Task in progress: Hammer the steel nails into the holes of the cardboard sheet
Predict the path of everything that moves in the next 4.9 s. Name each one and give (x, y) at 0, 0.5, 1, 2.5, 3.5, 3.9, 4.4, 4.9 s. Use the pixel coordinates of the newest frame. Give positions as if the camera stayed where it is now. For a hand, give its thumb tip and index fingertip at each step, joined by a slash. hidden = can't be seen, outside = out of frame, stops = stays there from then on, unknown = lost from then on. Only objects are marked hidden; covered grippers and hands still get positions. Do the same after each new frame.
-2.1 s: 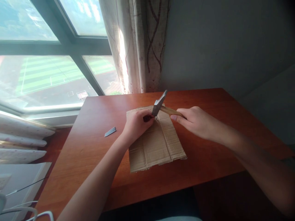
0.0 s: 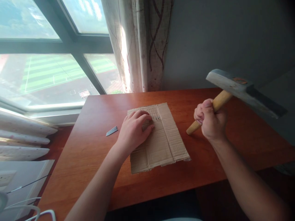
hammer with wooden handle: (223, 98) (231, 102) (231, 103) (234, 103) (234, 103) (234, 103) (233, 103) (231, 103)
small steel nail: hidden hidden (112, 132) (154, 114) stops
left hand: (151, 125)/(152, 121) (138, 117)/(139, 112) (112, 132)/(112, 134) (152, 116)/(151, 117) stops
right hand: (205, 100)/(208, 115) (209, 102)/(212, 117) (210, 104)/(212, 118) (211, 105)/(213, 119) (211, 104)/(213, 119) stops

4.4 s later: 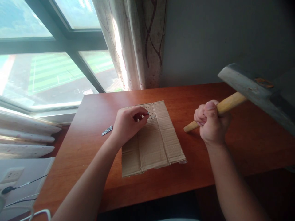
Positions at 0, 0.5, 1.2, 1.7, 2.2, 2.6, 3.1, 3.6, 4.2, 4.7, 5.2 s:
hammer with wooden handle: (234, 101) (231, 101) (175, 107) (163, 103) (161, 105) (164, 103) (163, 105) (158, 111) (159, 112) (165, 105) (217, 96)
left hand: (147, 117)/(147, 117) (146, 118)/(147, 118) (146, 117)/(148, 117) (146, 117)/(148, 117) (146, 117)/(149, 117) (146, 117)/(148, 117) (146, 118)/(147, 117) (144, 123)/(145, 120) stops
right hand: (207, 103)/(211, 118) (206, 103)/(209, 119) (174, 114)/(188, 120) (165, 109)/(186, 118) (164, 111)/(184, 120) (165, 110)/(184, 119) (165, 111)/(185, 121) (161, 117)/(178, 125) (161, 118)/(176, 126) (167, 112)/(183, 121) (200, 97)/(204, 113)

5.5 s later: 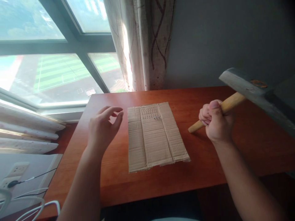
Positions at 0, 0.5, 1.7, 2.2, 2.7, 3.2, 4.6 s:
small steel nail: hidden (114, 129) (126, 119) (152, 114) stops
left hand: (123, 115)/(123, 114) (115, 130)/(115, 131) (124, 121)/(124, 121) (150, 116)/(150, 116) stops

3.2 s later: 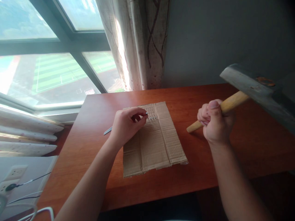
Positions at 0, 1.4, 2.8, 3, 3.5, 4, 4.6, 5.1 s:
hammer with wooden handle: (236, 100) (233, 100) (164, 104) (160, 110) (162, 108) (160, 110) (179, 102) (221, 95)
left hand: (145, 117)/(146, 117) (146, 119)/(146, 119) (147, 119)/(148, 119) (147, 120)/(148, 120) (146, 122)/(145, 117) stops
right hand: (211, 101)/(215, 119) (209, 102)/(212, 118) (164, 113)/(184, 122) (163, 117)/(179, 126) (163, 115)/(181, 124) (161, 117)/(175, 126) (171, 108)/(187, 118) (203, 95)/(205, 113)

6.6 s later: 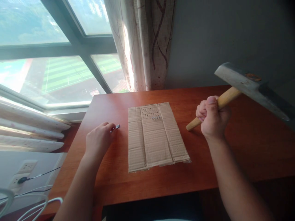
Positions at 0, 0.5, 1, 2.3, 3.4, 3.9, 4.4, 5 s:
small steel nail: hidden (116, 128) (116, 129) (149, 115) stops
left hand: (117, 128)/(114, 131) (117, 128)/(115, 131) (117, 129)/(114, 132) (147, 117)/(148, 116) stops

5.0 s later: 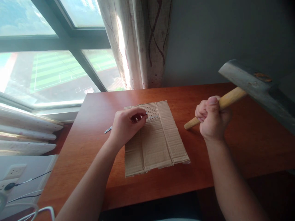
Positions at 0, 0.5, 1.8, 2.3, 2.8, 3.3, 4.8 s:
hammer with wooden handle: (233, 96) (234, 96) (234, 96) (234, 96) (234, 96) (208, 94) (158, 111)
right hand: (211, 97)/(211, 113) (211, 97)/(212, 113) (212, 97)/(212, 113) (211, 97)/(212, 113) (211, 98)/(212, 114) (194, 99)/(199, 114) (162, 116)/(179, 127)

